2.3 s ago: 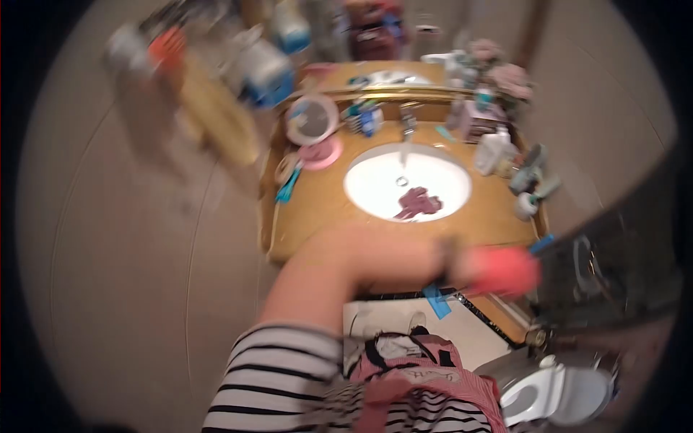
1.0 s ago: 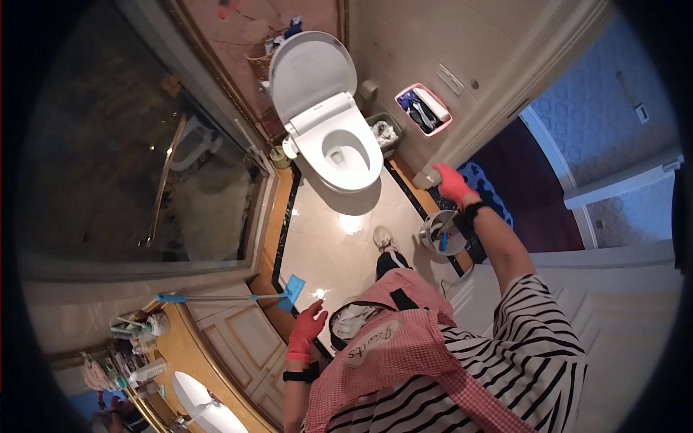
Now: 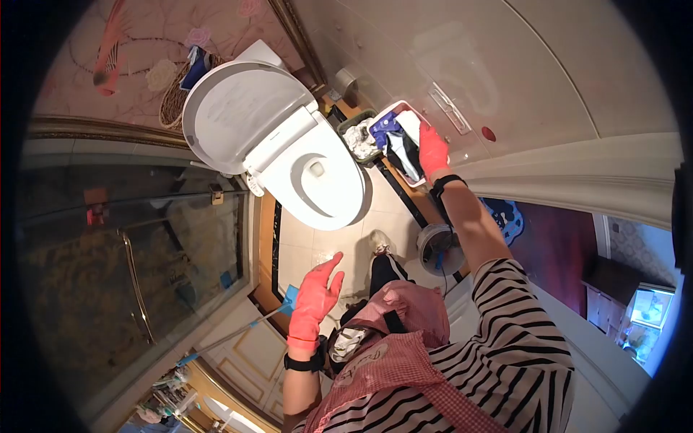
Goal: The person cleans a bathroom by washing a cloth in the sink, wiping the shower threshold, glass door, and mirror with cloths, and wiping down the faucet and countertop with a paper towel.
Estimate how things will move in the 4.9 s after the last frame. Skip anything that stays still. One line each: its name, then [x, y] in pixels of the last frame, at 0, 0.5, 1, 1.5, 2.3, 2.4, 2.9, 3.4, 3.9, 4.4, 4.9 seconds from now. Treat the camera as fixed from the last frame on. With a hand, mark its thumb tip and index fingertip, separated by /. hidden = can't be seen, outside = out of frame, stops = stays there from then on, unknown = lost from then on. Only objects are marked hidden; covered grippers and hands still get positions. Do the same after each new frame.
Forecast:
flattened white paper roll: [410, 126] [381, 209] [391, 237] [385, 232] [407, 150] [409, 137] [347, 282] hidden hidden hidden hidden
white paper towel sheet: hidden hidden [353, 248] [331, 248] [400, 266] [374, 262] [247, 349] [283, 432] outside outside outside
left hand: [341, 272]/[338, 253] [391, 222]/[378, 201] [343, 239]/[350, 237] [307, 263]/[275, 238] [413, 288]/[418, 277] [368, 269]/[374, 254] [228, 354]/[228, 335] outside/[273, 430] outside outside/[303, 432] [333, 410]/[333, 409]
right hand: [427, 138]/[426, 118] [380, 228]/[394, 197] [401, 245]/[381, 221] [389, 248]/[381, 215] [414, 164]/[418, 138] [417, 150]/[420, 125] [275, 345]/[245, 318] [263, 430]/[258, 425] outside outside outside

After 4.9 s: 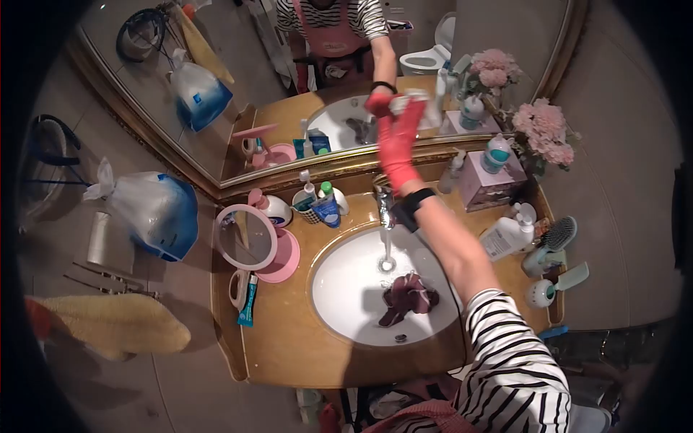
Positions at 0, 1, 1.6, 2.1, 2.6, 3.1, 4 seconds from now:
white paper towel sheet: [417, 109] [497, 56] [489, 106] [307, 135] [461, 87] [351, 134] [259, 92]
left hand: [332, 403]/[334, 403] [334, 372]/[332, 367] [328, 402]/[326, 392] [340, 417]/[339, 410] [333, 401]/[328, 392] [333, 405]/[334, 405] [348, 412]/[347, 408]
right hand: [383, 115]/[412, 94] [435, 67]/[441, 45] [469, 96]/[485, 87] [315, 124]/[324, 122] [446, 65]/[456, 60] [368, 150]/[341, 142] [288, 120]/[257, 113]

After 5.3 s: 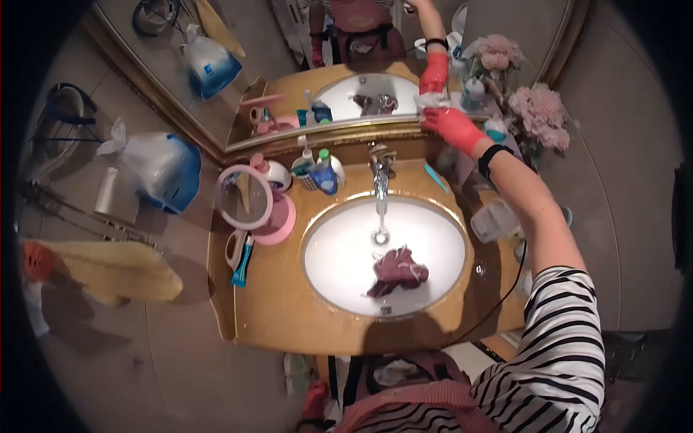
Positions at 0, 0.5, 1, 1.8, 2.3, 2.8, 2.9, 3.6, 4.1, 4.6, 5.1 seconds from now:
purple cleaning cloth: [397, 271] [397, 271] [397, 271] [397, 271] [397, 271] [397, 271] [397, 271] [397, 271] [388, 268] [340, 253] [343, 252]
white paper towel sheet: [432, 105] [485, 311] outside outside hidden hidden hidden hidden hidden hidden hidden
left hand: [322, 380]/[326, 382] [345, 369]/[349, 365] outside/[484, 421] outside outside [415, 403]/[412, 398] [405, 396]/[403, 390] [370, 292]/[369, 284] [373, 271]/[374, 265] [332, 253]/[330, 252] [337, 247]/[336, 244]
right hand: [432, 123]/[427, 118] [491, 322]/[489, 298] outside/[479, 428] outside outside [485, 410]/[486, 403] [483, 400]/[483, 391] [398, 291]/[390, 275] [412, 282]/[410, 276] [415, 258]/[409, 247] [378, 261]/[381, 238]

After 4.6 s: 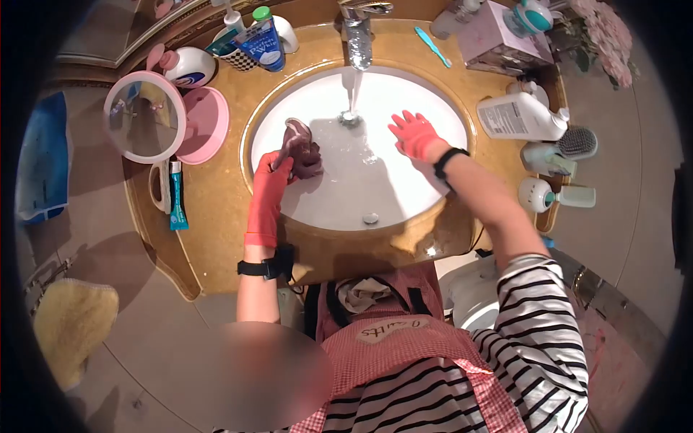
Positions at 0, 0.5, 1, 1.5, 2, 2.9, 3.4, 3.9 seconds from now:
purple cleaning cloth: [300, 150] [305, 150] [339, 103] [327, 109] [373, 99] [366, 95] [370, 99] [357, 95]
left hand: [290, 155]/[287, 153] [296, 147]/[293, 141] [280, 98]/[281, 94] [267, 109]/[265, 100] [353, 97]/[350, 87] [361, 84]/[350, 86] [375, 90]/[364, 81] [373, 92]/[358, 78]
right hand: [400, 146]/[391, 131] [351, 152]/[352, 121] [399, 88]/[397, 83] [388, 109]/[385, 96] [419, 97]/[416, 68] [375, 95]/[360, 93] [386, 81]/[367, 79] [365, 84]/[354, 83]

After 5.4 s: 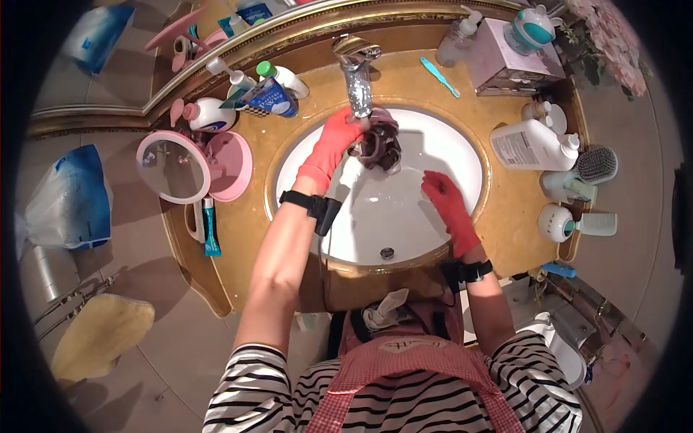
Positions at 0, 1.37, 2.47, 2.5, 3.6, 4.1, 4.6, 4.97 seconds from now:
purple cleaning cloth: [378, 142] [366, 145] [378, 141] [381, 138] [386, 134] [343, 137] [340, 190] [318, 184]
left hand: [372, 123]/[373, 109] [353, 128]/[346, 115] [355, 125]/[347, 119] [354, 127]/[347, 118] [368, 122]/[367, 112] [332, 145]/[333, 127] [325, 162]/[342, 157] [328, 157]/[333, 155]
right hand: [426, 181]/[429, 167] [380, 124]/[367, 133] [399, 125]/[407, 121] [405, 126]/[412, 123] [413, 173]/[406, 167] [361, 147]/[355, 131] [351, 191]/[332, 189] [317, 207]/[321, 213]

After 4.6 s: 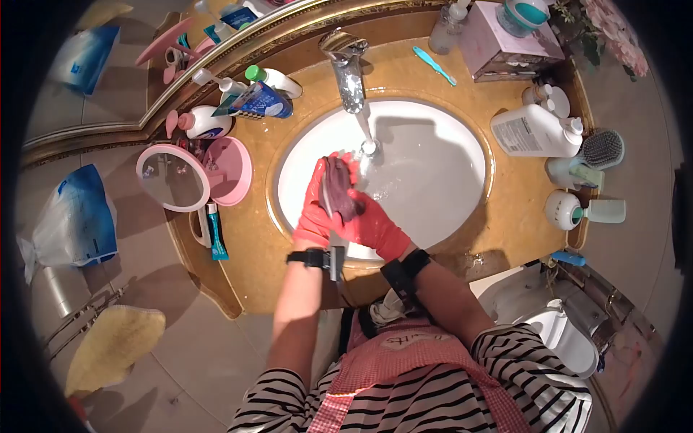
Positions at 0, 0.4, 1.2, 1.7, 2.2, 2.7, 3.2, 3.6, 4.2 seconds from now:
purple cleaning cloth: [339, 188] [318, 183] [445, 186] [432, 217] [420, 199] [511, 205] [519, 226] [497, 229] [456, 211]
left hand: [322, 160]/[339, 155] [326, 155]/[331, 152] [400, 136]/[443, 133] [443, 178]/[451, 177] [402, 162]/[411, 160] [468, 234]/[480, 214] [423, 220]/[423, 199] [374, 188]/[379, 160] [365, 175]/[366, 155]
right hand: [350, 189]/[331, 188] [317, 206]/[322, 212] [469, 182]/[441, 193] [420, 226]/[421, 235] [417, 209]/[423, 192] [513, 223]/[510, 214] [520, 242]/[521, 234] [500, 247]/[502, 237] [466, 225]/[460, 225]

